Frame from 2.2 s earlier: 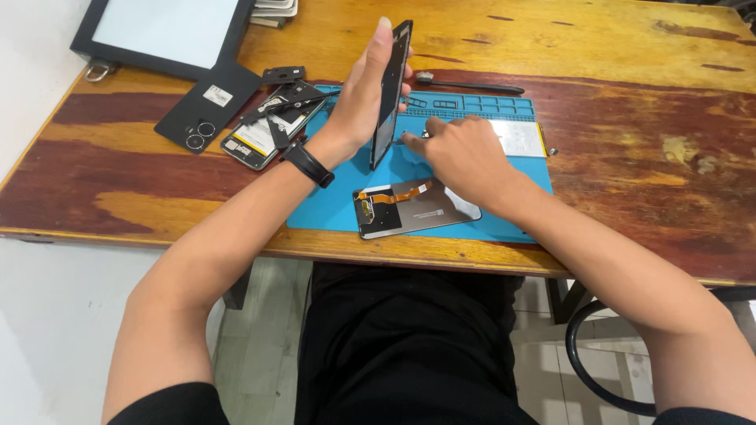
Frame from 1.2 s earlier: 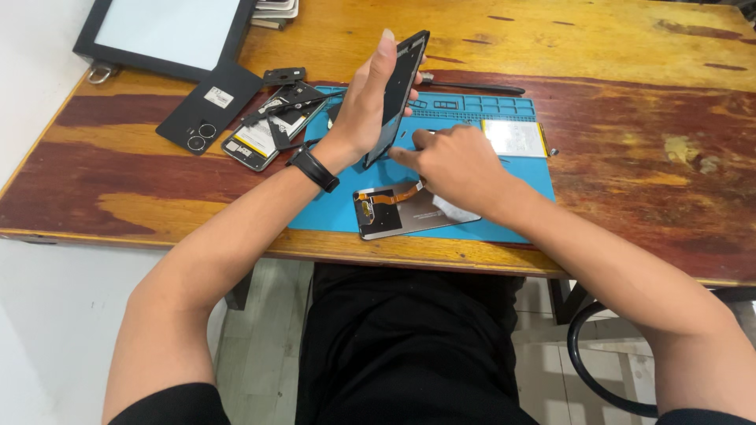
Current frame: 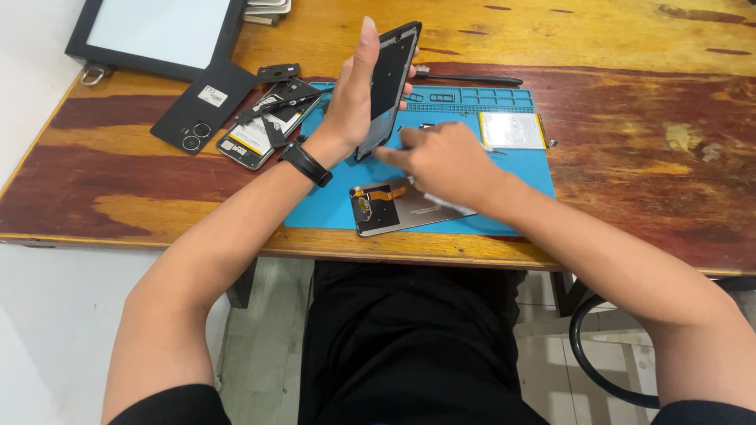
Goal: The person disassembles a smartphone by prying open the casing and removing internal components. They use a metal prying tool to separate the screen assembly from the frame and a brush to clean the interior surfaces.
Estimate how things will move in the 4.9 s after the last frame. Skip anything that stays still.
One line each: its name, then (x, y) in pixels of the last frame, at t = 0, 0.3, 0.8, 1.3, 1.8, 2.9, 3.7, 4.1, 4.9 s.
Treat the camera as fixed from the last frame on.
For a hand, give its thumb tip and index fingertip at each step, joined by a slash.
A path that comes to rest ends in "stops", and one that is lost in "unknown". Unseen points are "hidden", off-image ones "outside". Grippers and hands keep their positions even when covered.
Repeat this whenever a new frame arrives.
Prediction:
blue-handled metal pry tool: (384, 155) (399, 141) (399, 142) (401, 139) (402, 135) (411, 143) (425, 101) (425, 97) (421, 95)
left hand: (359, 37)/(414, 55) (367, 37)/(415, 53) (372, 41)/(417, 56) (376, 41)/(418, 58) (374, 40)/(417, 56) (352, 27)/(409, 49) (341, 22)/(399, 43) (342, 25)/(400, 42) (345, 28)/(404, 44)
right hand: (410, 171)/(380, 152) (422, 150)/(397, 138) (417, 145)/(395, 139) (425, 143)/(398, 138) (427, 141)/(399, 133) (407, 150)/(411, 145) (427, 88)/(436, 94) (425, 91)/(438, 95) (418, 100)/(429, 104)

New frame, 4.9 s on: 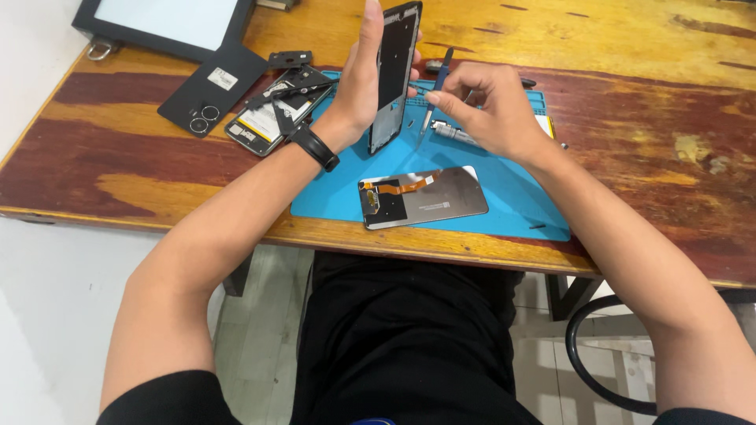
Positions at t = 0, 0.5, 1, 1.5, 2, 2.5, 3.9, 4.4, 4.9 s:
blue-handled metal pry tool: (435, 94) (437, 98) (440, 95) (428, 101) (434, 100) (434, 96) (432, 130) stops
right hand: (431, 99)/(442, 104) (428, 110)/(439, 112) (442, 80)/(444, 89) (425, 93)/(428, 96) (436, 90)/(435, 89) (429, 90)/(429, 92) (439, 135)/(437, 128) (436, 133)/(433, 122) (435, 132)/(432, 125)

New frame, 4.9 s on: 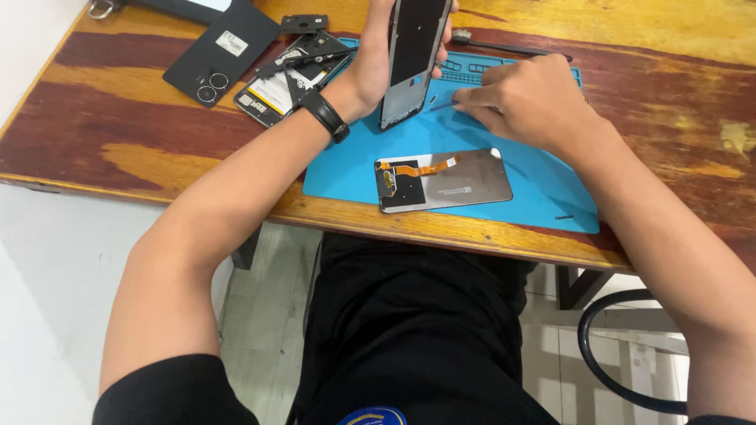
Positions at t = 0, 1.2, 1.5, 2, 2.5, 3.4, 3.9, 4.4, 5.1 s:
left hand: outside/(452, 13) outside outside/(424, 3) outside/(420, 4) outside/(415, 2) outside/(425, 5) stops
right hand: (462, 109)/(459, 100) (466, 109)/(464, 95) (461, 105)/(469, 84) (456, 101)/(467, 86) (458, 98)/(459, 89) (453, 109)/(467, 100) (454, 110)/(466, 102) (452, 108)/(462, 97) (452, 111)/(460, 99)

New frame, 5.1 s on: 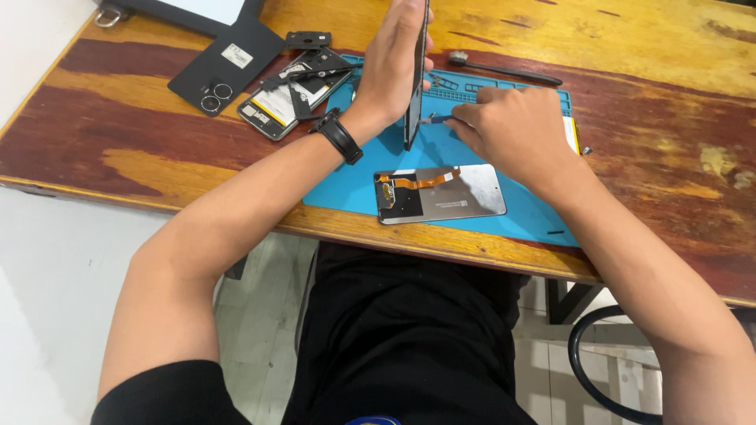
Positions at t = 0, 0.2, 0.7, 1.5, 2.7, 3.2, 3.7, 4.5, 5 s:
black smartphone frame: (417, 72) (417, 72) (417, 72) (425, 72) (429, 71) (434, 81) stops
blue-handled metal pry tool: (448, 118) (448, 118) (447, 120) (437, 139) (470, 60) (461, 69) (459, 69) (441, 90) (451, 75)
left hand: (407, 3)/(429, 26) (408, 3)/(428, 27) (410, 13)/(432, 26) (415, 23)/(448, 28) (402, 17)/(469, 37) (411, 28)/(472, 45) (416, 30)/(473, 51) (409, 23)/(468, 52) (411, 33)/(470, 53)
right hand: (451, 126)/(459, 115) (452, 125)/(459, 114) (451, 130)/(467, 127) (445, 145)/(451, 137) (489, 65)/(473, 95) (481, 74)/(469, 105) (477, 76)/(465, 104) (448, 100)/(466, 109) (465, 86)/(462, 61)

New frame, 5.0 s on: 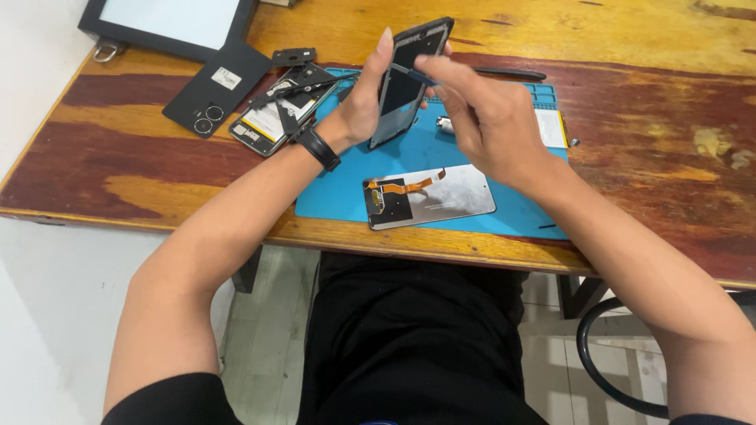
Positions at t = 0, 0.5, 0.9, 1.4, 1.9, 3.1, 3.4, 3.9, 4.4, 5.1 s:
black smartphone frame: (408, 83) (406, 76) (404, 77) (403, 79) (399, 75) (392, 69) (394, 65) (391, 70) (395, 75) (397, 77)
blue-handled metal pry tool: (421, 78) (406, 106) (408, 106) (408, 105) (402, 108) (397, 135) (398, 133) (393, 138) (401, 114) (400, 112)
left hand: (381, 41)/(444, 53) (371, 23)/(446, 48) (371, 32)/(443, 50) (369, 28)/(441, 51) (361, 30)/(436, 49) outside/(427, 38) outside/(430, 41) (358, 15)/(426, 48) (360, 12)/(428, 50) (361, 22)/(429, 55)
right hand: (437, 87)/(429, 64) (426, 121)/(398, 92) (420, 114)/(417, 102) (422, 115)/(417, 97) (416, 121)/(413, 109) (406, 139)/(413, 129) (405, 139)/(413, 131) (398, 144)/(407, 141) (408, 121)/(417, 123) (409, 121)/(418, 125)

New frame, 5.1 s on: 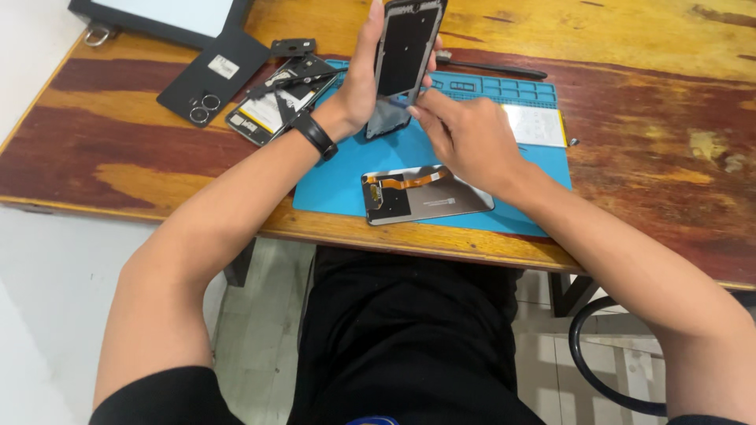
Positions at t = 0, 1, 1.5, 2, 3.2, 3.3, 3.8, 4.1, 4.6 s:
black smartphone frame: (404, 66) (396, 61) (410, 68) (410, 73) (423, 81) (422, 84) (417, 74) (415, 72) (409, 74)
blue-handled metal pry tool: (406, 103) (431, 107) (470, 33) (474, 34) (461, 31) (465, 25) (451, 56) (446, 64) (433, 74)
left hand: (370, 8)/(437, 45) outside/(417, 30) (380, 7)/(435, 38) (383, 12)/(438, 32) (448, 54)/(432, 36) (445, 55)/(431, 39) (434, 35)/(424, 35) (429, 31)/(421, 34) (411, 21)/(406, 39)
right hand: (415, 112)/(424, 116) (428, 107)/(440, 114) (478, 53)/(479, 31) (482, 48)/(482, 25) (487, 60)/(470, 16) (490, 59)/(475, 14) (470, 78)/(453, 38) (471, 89)/(447, 54) (461, 107)/(437, 65)

